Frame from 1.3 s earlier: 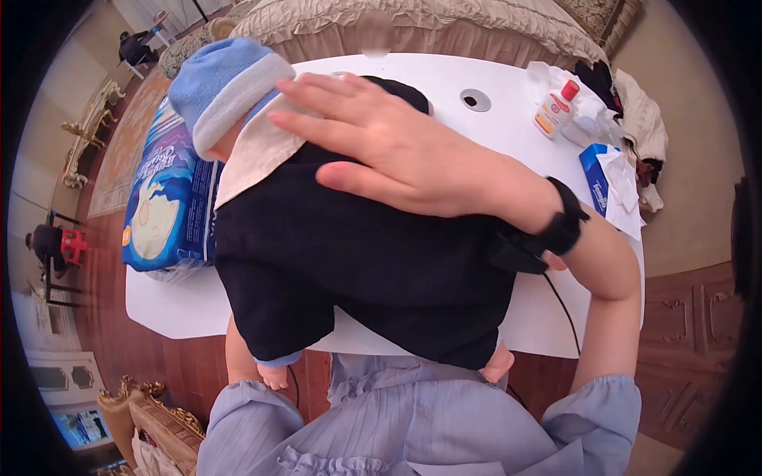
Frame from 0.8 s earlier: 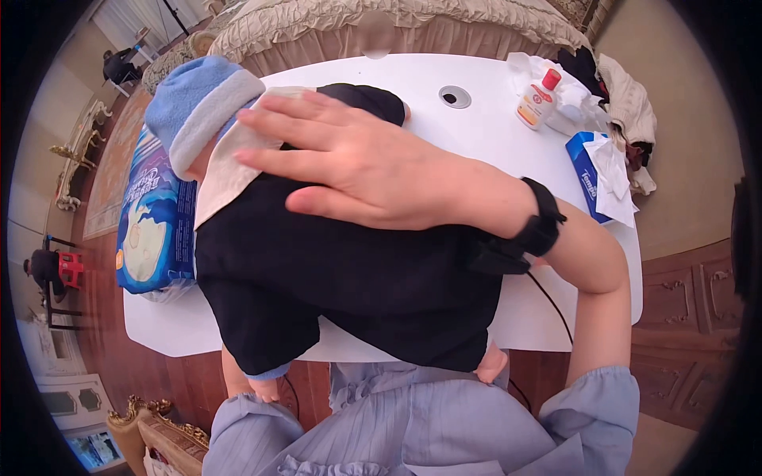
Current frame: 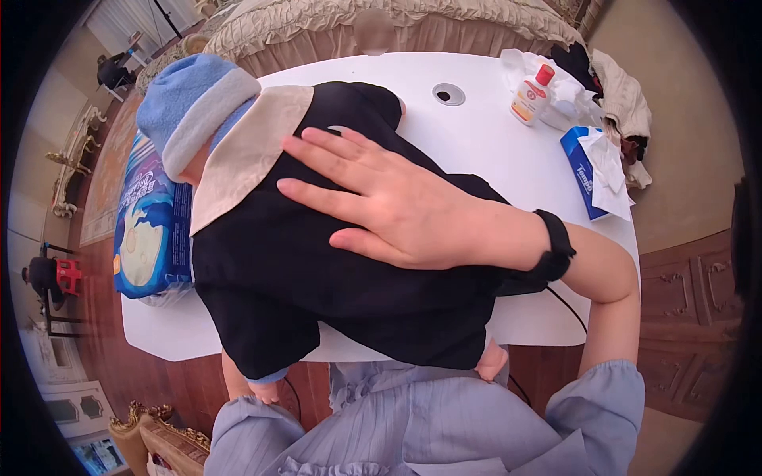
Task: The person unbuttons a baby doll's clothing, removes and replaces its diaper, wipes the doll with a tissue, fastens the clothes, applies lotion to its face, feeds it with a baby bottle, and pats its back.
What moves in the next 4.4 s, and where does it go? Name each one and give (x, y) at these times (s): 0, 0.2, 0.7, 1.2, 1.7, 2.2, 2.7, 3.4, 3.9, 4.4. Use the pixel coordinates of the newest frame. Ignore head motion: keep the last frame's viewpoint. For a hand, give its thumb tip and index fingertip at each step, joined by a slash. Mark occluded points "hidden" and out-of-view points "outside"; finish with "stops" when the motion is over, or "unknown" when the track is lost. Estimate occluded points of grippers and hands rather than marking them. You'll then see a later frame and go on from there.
baby doll in black romper and blue hat: (316, 220) (320, 223) (290, 233) (282, 243) (224, 288) (316, 20) (433, 178) (397, 188) (402, 188) (397, 180)
left hand: (228, 121)/(234, 91) (197, 129)/(197, 96) (151, 163)/(132, 126) (129, 131)/(110, 88) (89, 257)/(68, 169) unknown
right hand: (329, 239)/(287, 185) (277, 199)/(235, 130) (377, 279)/(323, 234) (415, 338)/(401, 298) (277, 316)/outside unknown

